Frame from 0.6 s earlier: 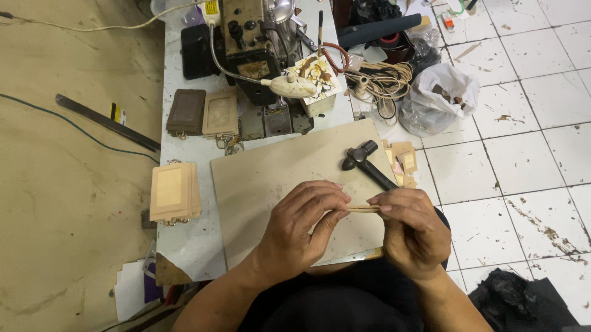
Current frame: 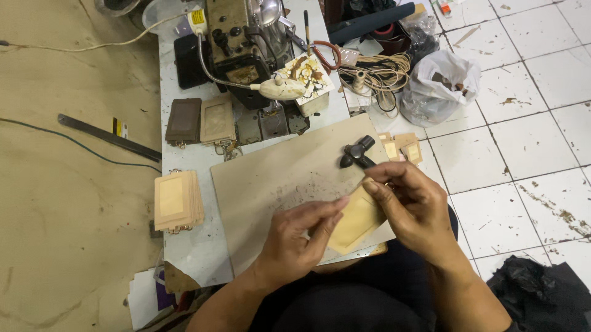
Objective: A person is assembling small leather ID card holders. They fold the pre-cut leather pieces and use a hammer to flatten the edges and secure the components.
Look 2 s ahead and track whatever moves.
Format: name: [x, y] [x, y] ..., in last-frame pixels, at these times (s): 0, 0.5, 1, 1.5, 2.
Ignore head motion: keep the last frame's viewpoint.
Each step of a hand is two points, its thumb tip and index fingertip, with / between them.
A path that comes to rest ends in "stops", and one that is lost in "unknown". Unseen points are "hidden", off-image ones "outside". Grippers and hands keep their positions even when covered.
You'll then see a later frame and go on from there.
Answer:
tan leather card holder with metal ring: [358, 219] [336, 191] [322, 194] [331, 195] [328, 196]
black ball-peen hammer: [363, 160] [363, 160] [359, 155] [350, 166] [343, 172]
left hand: [341, 217]/[349, 200] [312, 200]/[306, 187] [306, 192]/[302, 183] [333, 207]/[331, 187] [332, 210]/[331, 187]
right hand: [369, 186]/[368, 175] [359, 191]/[360, 176] [365, 167]/[368, 150] [361, 170]/[356, 169] [353, 179]/[352, 169]

